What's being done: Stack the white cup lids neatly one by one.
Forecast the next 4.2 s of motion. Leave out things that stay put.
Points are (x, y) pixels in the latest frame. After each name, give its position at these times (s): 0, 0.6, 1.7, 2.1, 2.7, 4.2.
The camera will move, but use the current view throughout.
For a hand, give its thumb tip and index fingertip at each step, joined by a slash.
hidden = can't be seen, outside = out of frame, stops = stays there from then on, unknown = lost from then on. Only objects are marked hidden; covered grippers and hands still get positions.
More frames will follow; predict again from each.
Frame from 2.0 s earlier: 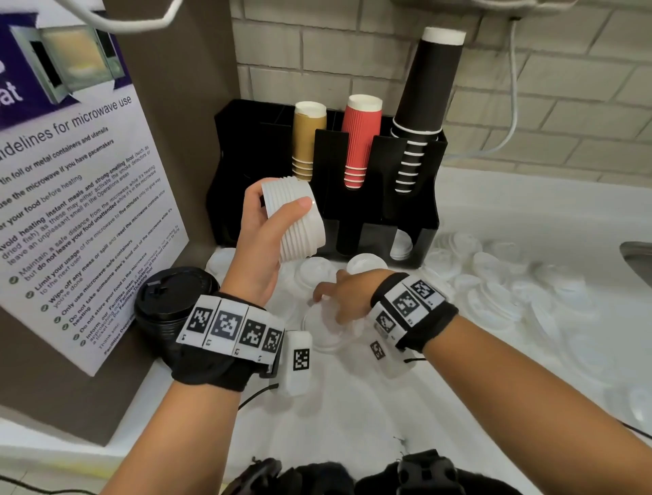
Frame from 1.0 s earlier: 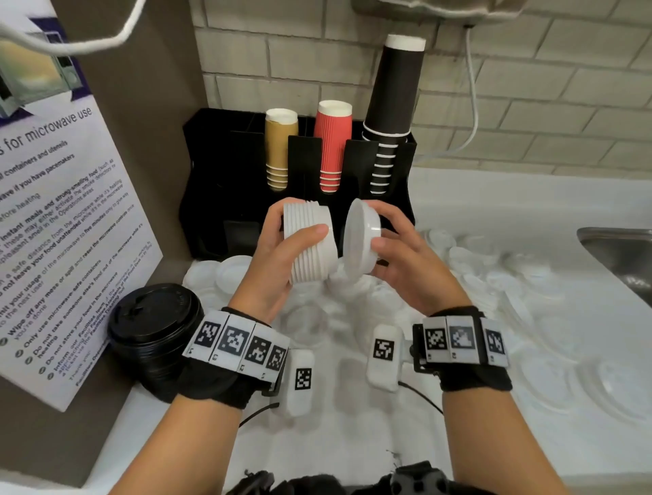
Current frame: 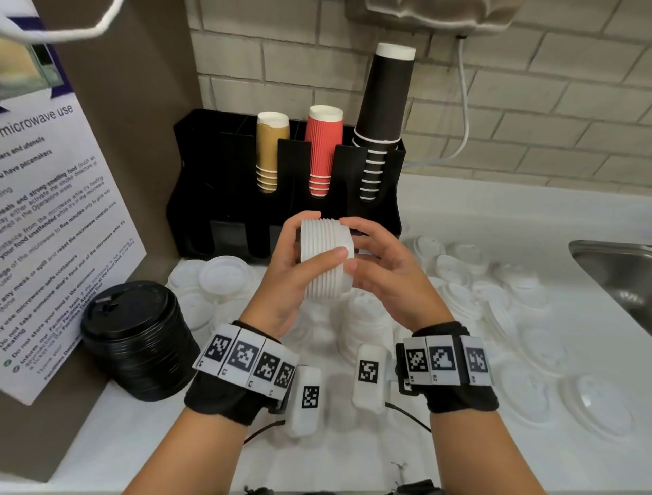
stack of white cup lids: (325, 258) (267, 243) (244, 238) (254, 244) (305, 262) (281, 253)
white cup lid: hidden (329, 282) (294, 288) (294, 288) hidden hidden
white cup lid: hidden hidden (333, 286) (338, 260) (335, 259) hidden
left hand: (343, 252)/(324, 213) (280, 237)/(258, 207) (258, 231)/(236, 202) (266, 237)/(246, 208) (322, 262)/(304, 226) (293, 258)/(277, 217)
right hand: (342, 261)/(339, 222) (328, 298)/(327, 264) (331, 308)/(324, 268) (341, 278)/(331, 241) (333, 275)/(336, 229) (369, 340)/(347, 298)

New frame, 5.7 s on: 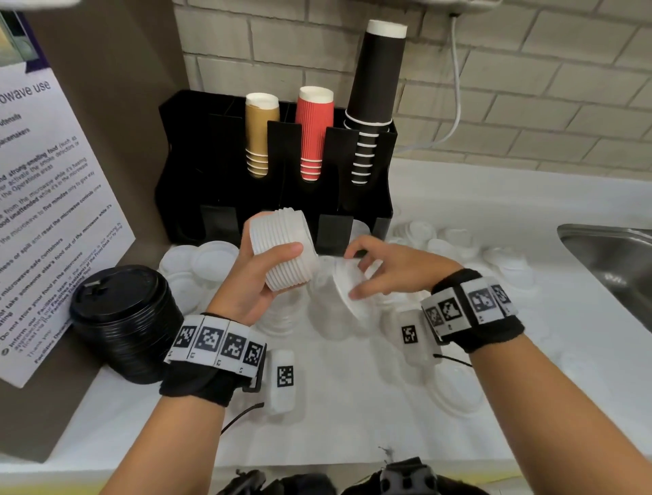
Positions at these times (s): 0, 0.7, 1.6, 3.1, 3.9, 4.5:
stack of white cup lids: (284, 248) (338, 264) (348, 246) (358, 257) (365, 256) (346, 330)
white cup lid: (351, 287) (370, 265) hidden hidden hidden hidden
white cup lid: hidden hidden (406, 279) (389, 253) (372, 235) hidden
left hand: (299, 250)/(283, 214) (356, 274)/(343, 229) (347, 243)/(337, 218) (370, 257)/(356, 220) (356, 222)/(366, 224) (326, 307)/(347, 303)
right hand: (346, 295)/(342, 260) (369, 273)/(368, 227) (418, 289)/(410, 278) (387, 257)/(383, 212) (388, 241)/(371, 219) (350, 314)/(338, 294)

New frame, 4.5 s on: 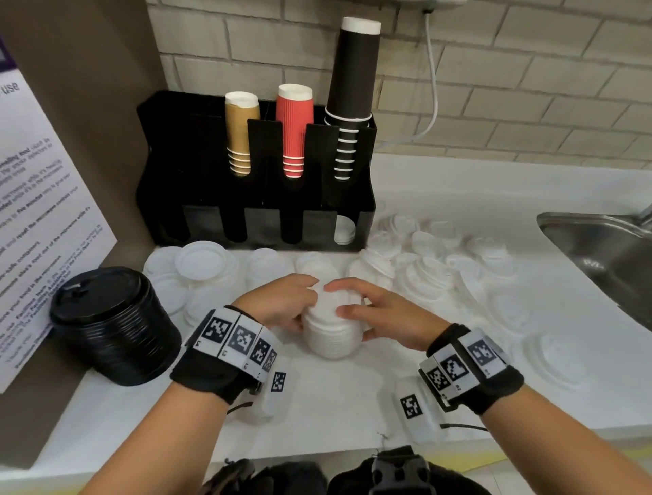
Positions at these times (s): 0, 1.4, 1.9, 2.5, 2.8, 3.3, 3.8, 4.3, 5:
white cup lid: hidden (412, 289) (398, 321) hidden hidden hidden hidden hidden hidden
white cup lid: hidden hidden (446, 326) (387, 292) (348, 301) (336, 307) hidden hidden hidden
left hand: (312, 301)/(333, 297) (327, 348)/(329, 281) (326, 348)/(331, 290) (324, 349)/(330, 283) (323, 350)/(318, 266) (324, 350)/(317, 268) (330, 346)/(332, 295) stops
right hand: (335, 306)/(323, 287) (413, 317)/(403, 259) (442, 350)/(418, 295) (394, 309)/(375, 267) (354, 320)/(339, 279) (335, 328)/(316, 290) (355, 278)/(352, 266) (364, 304)/(350, 255) (364, 289)/(343, 260)

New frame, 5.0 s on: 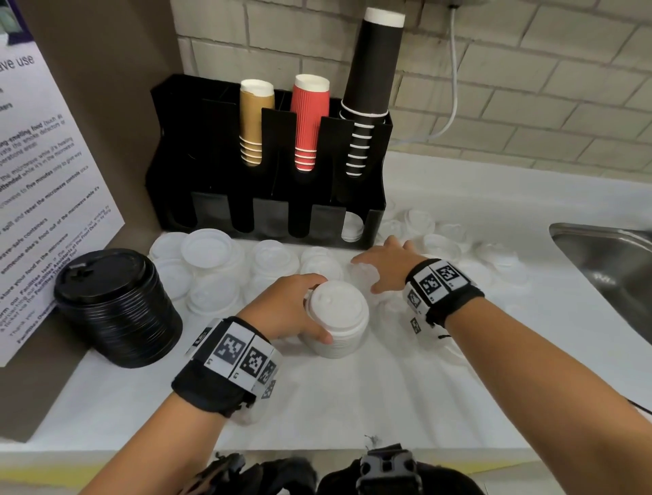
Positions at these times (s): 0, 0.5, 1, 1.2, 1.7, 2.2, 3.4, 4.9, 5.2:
stack of white cup lids: (337, 318) (337, 318) (338, 324) (337, 324) (336, 323) (342, 315) (343, 325) (349, 315) (351, 315)
white cup lid: hidden (367, 249) (347, 297) (343, 299) (340, 302) hidden hidden hidden hidden
white cup lid: hidden hidden (435, 278) (435, 278) (435, 278) (428, 279) (351, 298) hidden hidden
white cup lid: hidden hidden (498, 364) (498, 364) (498, 364) (498, 364) (498, 364) (487, 354) (485, 346)
left hand: (330, 343)/(335, 290) (333, 342)/(335, 290) (339, 340)/(322, 259) (339, 339)/(319, 249) (340, 340)/(341, 287) (339, 338)/(340, 291) (344, 336)/(326, 259) (343, 341)/(345, 289) (345, 341)/(347, 289)
right hand: (369, 288)/(349, 257) (364, 255)/(363, 223) (335, 312)/(338, 273) (328, 317)/(330, 278) (324, 327)/(329, 285) (415, 292)/(438, 266) (337, 319)/(335, 281) (473, 370)/(483, 328) (469, 356)/(478, 322)

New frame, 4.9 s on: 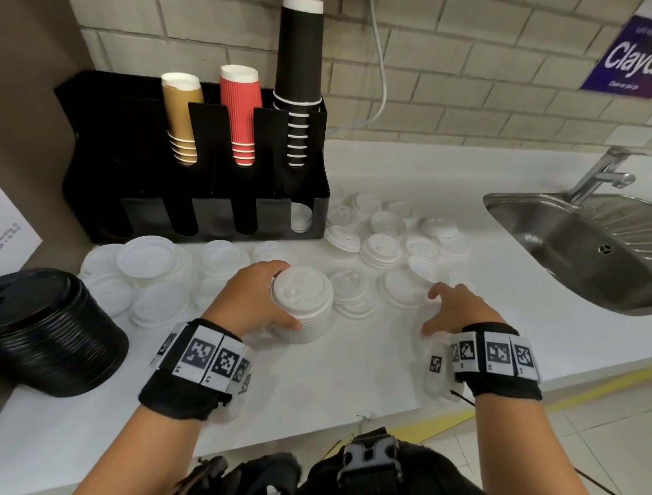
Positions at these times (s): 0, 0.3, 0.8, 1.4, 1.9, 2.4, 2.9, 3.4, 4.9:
white cup lid: (432, 318) (429, 311) (321, 281) (303, 285) hidden hidden hidden hidden hidden
white cup lid: (498, 325) (498, 325) (498, 325) (498, 325) (494, 320) (491, 316) (342, 276) (310, 280) hidden
left hand: (300, 329)/(296, 278) (302, 329)/(298, 278) (306, 329)/(296, 265) (307, 327)/(284, 252) (310, 321)/(304, 273) (309, 321)/(304, 272) (311, 323)/(300, 266) (313, 324)/(284, 242) (313, 321)/(303, 269)
right hand: (425, 336)/(430, 297) (420, 324)/(425, 291) (312, 300)/(313, 260) (295, 309)/(290, 262) (404, 254)/(415, 242) (487, 319)/(493, 302) (335, 289)/(333, 249) (300, 301)/(291, 258) (384, 297)/(394, 279)

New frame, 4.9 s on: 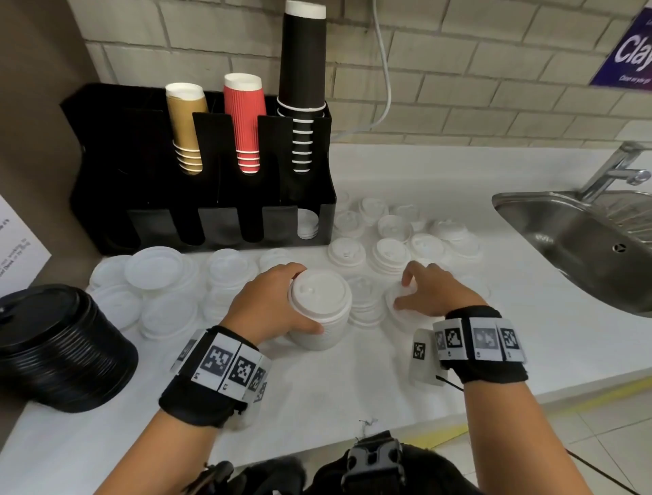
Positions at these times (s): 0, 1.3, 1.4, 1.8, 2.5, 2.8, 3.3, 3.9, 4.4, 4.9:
white cup lid: (406, 303) (321, 288) (322, 289) hidden hidden hidden hidden hidden hidden hidden
white cup lid: (435, 276) (435, 276) (433, 279) (426, 290) stops
white cup lid: (472, 293) (472, 293) (472, 293) (471, 284) (468, 270) (404, 250) (328, 284) (320, 291) hidden hidden
left hand: (322, 331)/(311, 277) (325, 327)/(314, 280) (324, 327)/(313, 278) (324, 328)/(314, 277) (322, 328)/(313, 276) (323, 329)/(314, 277) (325, 328)/(294, 245) (329, 327)/(313, 271) (324, 328)/(317, 278) (322, 327)/(316, 276)
right hand: (394, 304)/(404, 285) (318, 304)/(317, 270) (361, 270)/(364, 252) (445, 288)/(416, 299) (457, 296)/(469, 240) (395, 276)/(402, 225) (330, 304)/(320, 265) (319, 318)/(304, 278) (380, 254)/(386, 227) (419, 259)/(423, 231)

